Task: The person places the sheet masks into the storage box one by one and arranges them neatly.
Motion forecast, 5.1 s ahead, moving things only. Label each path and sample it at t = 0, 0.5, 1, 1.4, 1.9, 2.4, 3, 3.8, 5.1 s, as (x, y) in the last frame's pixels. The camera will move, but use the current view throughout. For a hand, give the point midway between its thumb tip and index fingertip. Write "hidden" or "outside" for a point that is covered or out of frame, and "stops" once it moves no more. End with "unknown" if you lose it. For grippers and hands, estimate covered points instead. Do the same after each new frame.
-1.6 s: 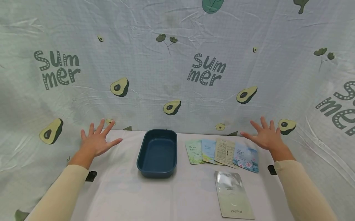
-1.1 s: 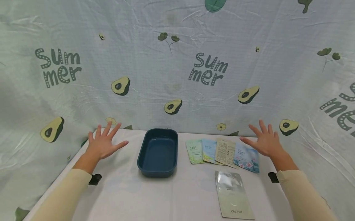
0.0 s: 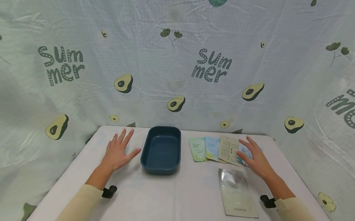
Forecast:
left hand: (134, 140) (136, 144) (140, 149) stops
right hand: (236, 147) (235, 157) (236, 166) (235, 171) (234, 175) (234, 176) (233, 176) (233, 178) (234, 175)

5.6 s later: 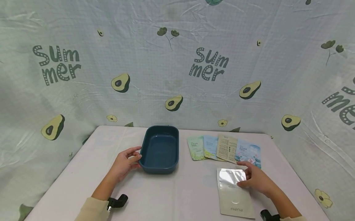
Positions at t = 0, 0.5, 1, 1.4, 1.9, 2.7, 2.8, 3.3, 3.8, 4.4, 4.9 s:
silver sheet mask packet: (235, 193) (234, 191) (234, 191) (232, 189) (231, 189) (224, 182) (221, 180) (212, 175) (204, 170) (196, 163) (185, 157)
right hand: (234, 173) (234, 174) (234, 170) (233, 171) (232, 170) (226, 165) (225, 163) (217, 159) (209, 155) (201, 149) (191, 144)

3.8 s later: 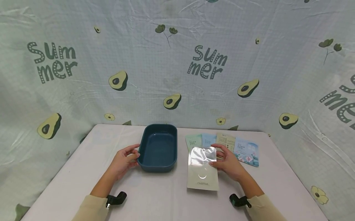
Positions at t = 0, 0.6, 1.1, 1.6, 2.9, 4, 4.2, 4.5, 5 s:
silver sheet mask packet: (202, 169) (194, 162) (184, 155) (174, 150) (161, 146) (160, 148) stops
right hand: (208, 154) (200, 148) (190, 143) (181, 137) (165, 133) (166, 135) stops

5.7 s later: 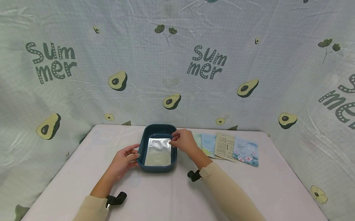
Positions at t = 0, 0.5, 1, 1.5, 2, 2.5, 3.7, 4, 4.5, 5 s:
right hand: (168, 139) (174, 143) (184, 147) (198, 150) (211, 152) (228, 149) (243, 142) (246, 142) (248, 142) (248, 144)

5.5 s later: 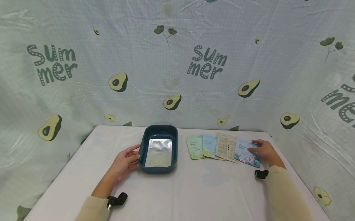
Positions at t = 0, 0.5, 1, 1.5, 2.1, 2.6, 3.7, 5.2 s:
blue floral sheet mask packet: (247, 153) (246, 153) (245, 153) (244, 153) (245, 154) (247, 154) (247, 153) (235, 153)
right hand: (249, 146) (248, 147) (248, 147) (249, 148) (248, 148) (254, 146) (253, 144) (241, 144)

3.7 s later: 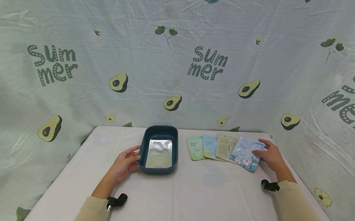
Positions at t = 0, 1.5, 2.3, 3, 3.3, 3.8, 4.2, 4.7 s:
blue floral sheet mask packet: (247, 154) (236, 154) (224, 155) (208, 154) (198, 155) (189, 153) (182, 151) (173, 150)
right hand: (253, 145) (241, 145) (228, 144) (212, 142) (202, 142) (193, 141) (186, 139) (177, 137)

